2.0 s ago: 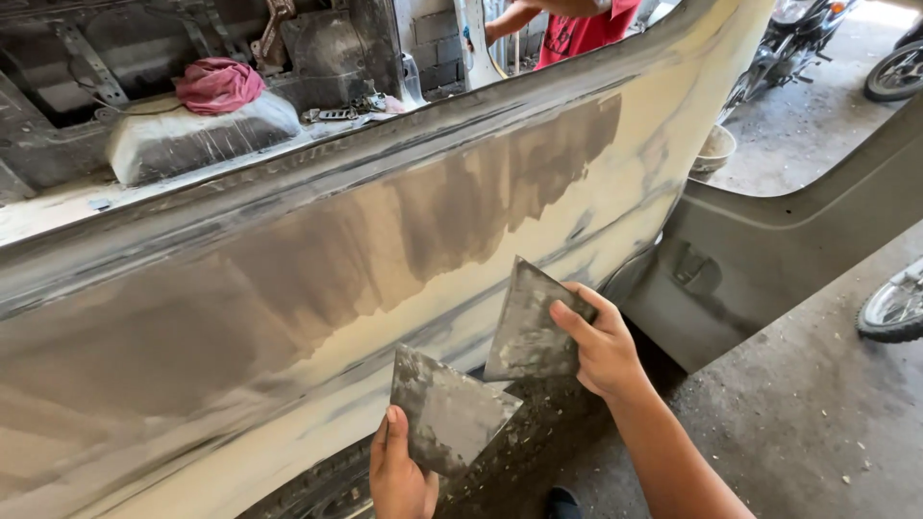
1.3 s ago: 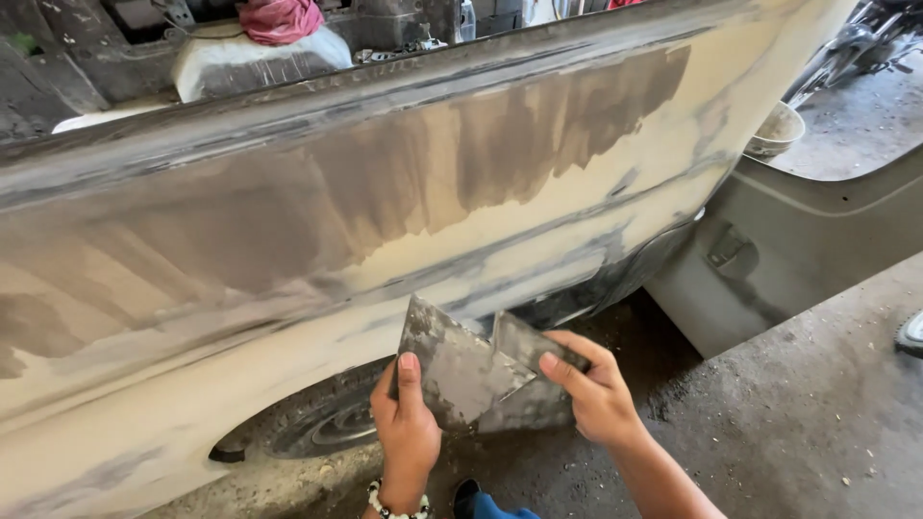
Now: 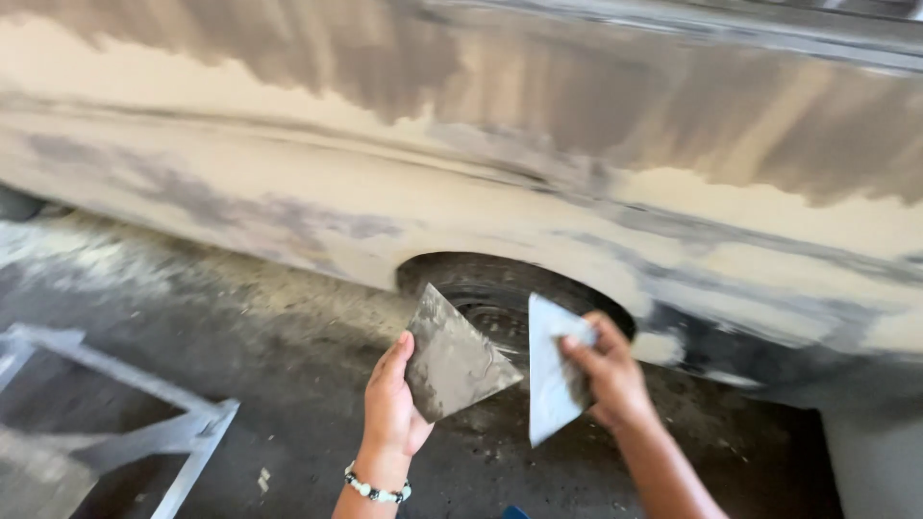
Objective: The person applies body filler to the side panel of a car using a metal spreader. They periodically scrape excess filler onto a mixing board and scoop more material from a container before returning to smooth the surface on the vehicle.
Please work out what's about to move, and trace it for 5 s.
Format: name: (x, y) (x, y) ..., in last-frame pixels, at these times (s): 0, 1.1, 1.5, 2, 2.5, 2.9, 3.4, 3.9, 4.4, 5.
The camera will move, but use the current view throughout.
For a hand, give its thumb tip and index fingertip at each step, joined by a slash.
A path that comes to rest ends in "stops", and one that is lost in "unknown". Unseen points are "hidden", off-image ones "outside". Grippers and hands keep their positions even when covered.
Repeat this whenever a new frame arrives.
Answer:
metal filler spreader: (453, 360) (236, 434) (184, 440) (191, 427) (199, 432) (179, 422) (188, 421) (188, 416) (182, 424) (184, 433)
metal filler spreader: (557, 366) (309, 397) (250, 393) (201, 420) (174, 425) (158, 426) (151, 415) (150, 418) (142, 420) (149, 424)
left hand: (402, 336)/(426, 329) (209, 468)/(232, 438) (164, 472)/(185, 449) (173, 443)/(198, 434) (192, 444)/(198, 433) (157, 439)/(171, 419) (170, 440)/(191, 421) (171, 435)/(192, 416) (158, 444)/(182, 427) (169, 446)/(180, 441)
right hand: (568, 341)/(572, 342) (305, 379)/(307, 364) (245, 376)/(247, 365) (214, 412)/(193, 415) (191, 415)/(157, 422) (182, 421)/(150, 425) (177, 412)/(145, 411) (174, 416)/(145, 413) (170, 414)/(140, 414) (179, 417)/(149, 420)

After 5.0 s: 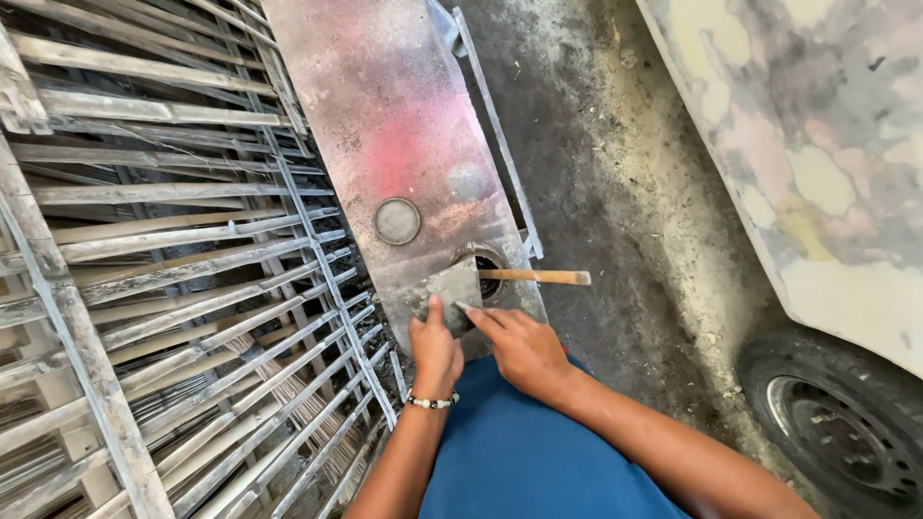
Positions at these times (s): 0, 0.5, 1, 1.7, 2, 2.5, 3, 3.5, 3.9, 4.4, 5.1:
metal filler spreader: (451, 296) (452, 302) (447, 304) (445, 327) (430, 337) (431, 326) (436, 337) (451, 330) (453, 323) (453, 328) (464, 332)
metal filler spreader: (466, 311) (473, 297) (471, 306) (493, 301) (502, 325) (507, 341) (503, 321) (507, 327) (508, 337) (517, 351) (491, 298)
left hand: (433, 297)/(440, 295) (435, 306)/(441, 303) (432, 308)/(436, 308) (434, 332)/(437, 328) (415, 338)/(417, 327) (420, 328)/(422, 321) (422, 334)/(424, 332) (444, 321)/(448, 321) (443, 312)/(442, 312) (446, 319)/(444, 314) (460, 359)/(475, 344)
right hand: (498, 341)/(471, 310) (498, 329)/(474, 297) (501, 335)/(474, 304) (505, 312)/(491, 285) (505, 309)/(508, 306) (509, 318)/(507, 316) (512, 303)/(504, 301) (512, 312)/(503, 315) (513, 324)/(502, 325) (527, 330)/(519, 322) (514, 325)/(504, 306)

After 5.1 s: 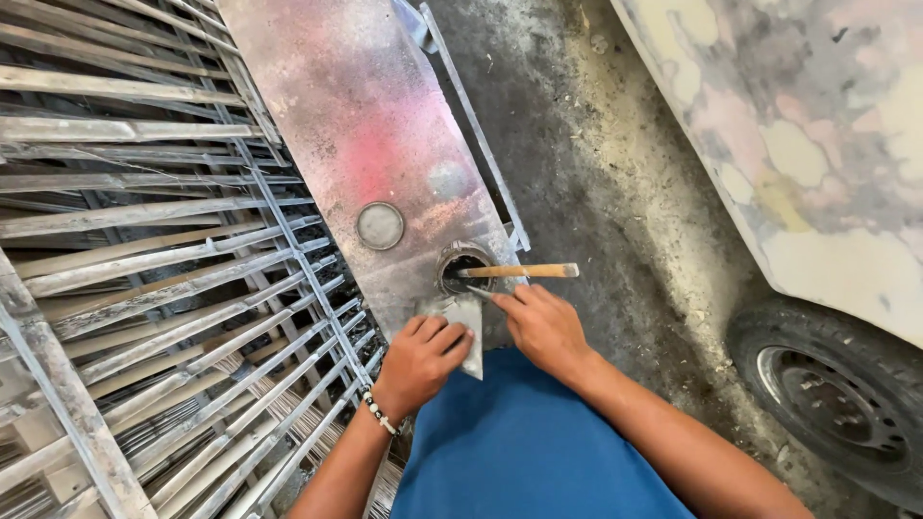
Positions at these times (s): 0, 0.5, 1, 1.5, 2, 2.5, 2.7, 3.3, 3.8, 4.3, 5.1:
metal filler spreader: (459, 326) (423, 317) (439, 311) (437, 299) (436, 300) (443, 306) (438, 304) (434, 312) (432, 318) (430, 324) (413, 336)
metal filler spreader: (483, 293) (505, 311) (458, 325) (445, 330) (451, 327) (446, 320) (439, 311) (443, 317) (445, 332) (449, 333) (435, 335)
left hand: (456, 352)/(469, 336) (407, 319)/(408, 318) (402, 318)/(442, 296) (404, 284)/(452, 261) (411, 293)/(449, 258) (417, 295)/(460, 265) (412, 296)/(459, 269) (408, 302)/(452, 269) (408, 308)/(447, 271) (408, 317)/(444, 280) (387, 330)/(421, 285)
right hand: (508, 317)/(496, 299) (511, 305)/(516, 299) (489, 353)/(466, 324) (475, 358)/(450, 327) (469, 347)/(443, 315) (473, 346)/(443, 317) (471, 336)/(439, 308) (470, 339)/(442, 312) (473, 351)/(443, 327) (481, 358)/(451, 334) (468, 353)/(436, 330)

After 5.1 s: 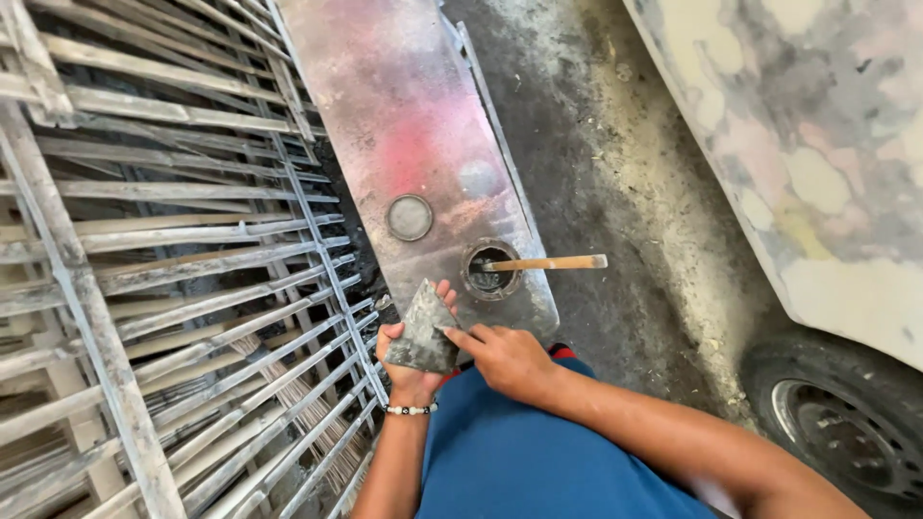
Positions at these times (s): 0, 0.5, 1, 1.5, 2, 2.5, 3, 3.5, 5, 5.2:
metal filler spreader: (424, 332) (426, 338) (422, 341) (421, 345) (402, 346) (433, 370) (355, 301) (396, 304) (425, 338) (448, 363)
metal filler spreader: (447, 332) (432, 304) (423, 306) (462, 286) (467, 318) (456, 312) (461, 353) (410, 322) (485, 335) (489, 359)
left hand: (399, 323)/(436, 280) (400, 330)/(430, 285) (396, 336)/(424, 290) (391, 351)/(408, 309) (382, 335)/(422, 321) (423, 377)/(456, 349) (343, 311)/(371, 273) (373, 306)/(403, 270) (413, 338)/(414, 319) (444, 343)/(468, 337)
right hand: (479, 352)/(448, 326) (467, 334)/(436, 306) (456, 336)/(425, 309) (463, 290)/(463, 292) (474, 304)/(465, 296) (447, 287)/(466, 286) (447, 327)/(454, 321) (438, 345)/(412, 323) (491, 326)/(486, 323) (487, 321)/(495, 324)

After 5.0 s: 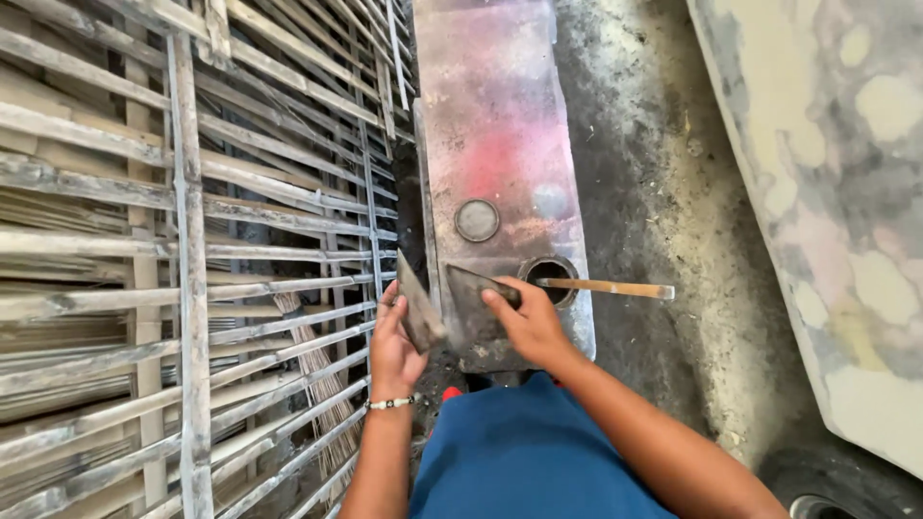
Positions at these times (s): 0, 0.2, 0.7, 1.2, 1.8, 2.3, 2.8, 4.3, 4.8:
metal filler spreader: (418, 304) (436, 331) (435, 367) (450, 361) (393, 306) (444, 351) (474, 370) hidden hidden
metal filler spreader: (476, 304) (476, 328) (465, 333) (465, 321) (470, 316) (628, 346) (587, 355) (535, 344) (565, 441)
wooden stir stick: (604, 287) (604, 287) (604, 287) (604, 287) (604, 287) (604, 287) (586, 274) (652, 296) (661, 313)
left hand: (407, 302)/(411, 286) (435, 312)/(459, 310) (459, 326)/(489, 326) (457, 310)/(486, 323) (382, 299)/(380, 310) (427, 328)/(428, 338) (475, 360)/(478, 351) unknown
right hand: (483, 295)/(479, 294) (480, 291)/(487, 298) (471, 312)/(478, 300) (462, 291)/(484, 264) (486, 303)/(501, 306) (622, 293)/(615, 288) (575, 292)/(569, 284) (534, 277)/(537, 263) (559, 275)/(565, 268)

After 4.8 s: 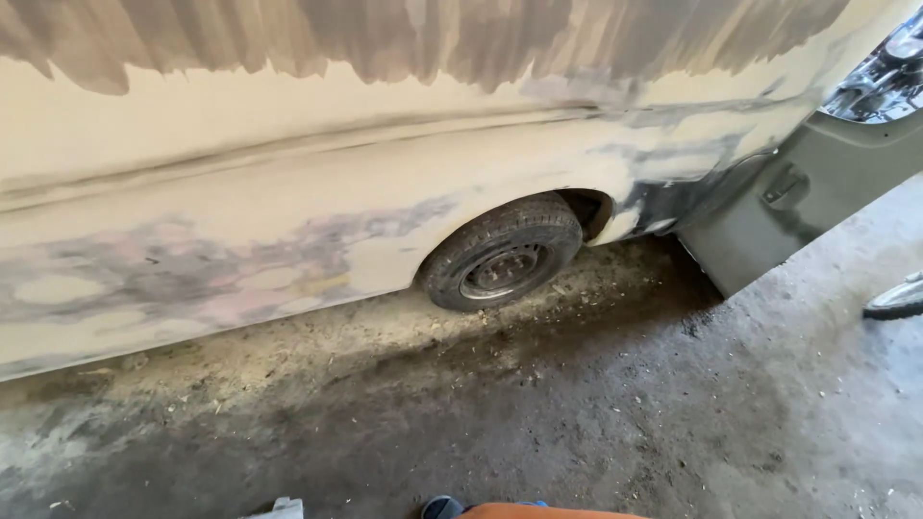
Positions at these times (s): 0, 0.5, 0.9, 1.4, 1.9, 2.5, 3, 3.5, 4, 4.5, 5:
metal filler spreader: hidden outside outside outside outside outside outside (304, 518) (309, 505) (302, 514) outside
metal filler spreader: (483, 512) (418, 504) outside (368, 517) (367, 494) (423, 441) (441, 453) (468, 509) outside (453, 514) (414, 501)
wooden stir stick: (333, 466) (355, 461) (298, 502) (290, 509) (291, 488) (339, 438) (342, 451) (357, 513) outside (336, 506) (339, 489)
right hand: (324, 462)/(328, 443) (349, 478)/(350, 462) (318, 497)/(311, 486) (314, 499)/(305, 494) (316, 481)/(307, 476) (367, 405)/(360, 410) (380, 410)/(370, 413) (421, 488)/(390, 494) (417, 500)/(382, 517) (417, 476)/(376, 497) (367, 483)/(342, 475)

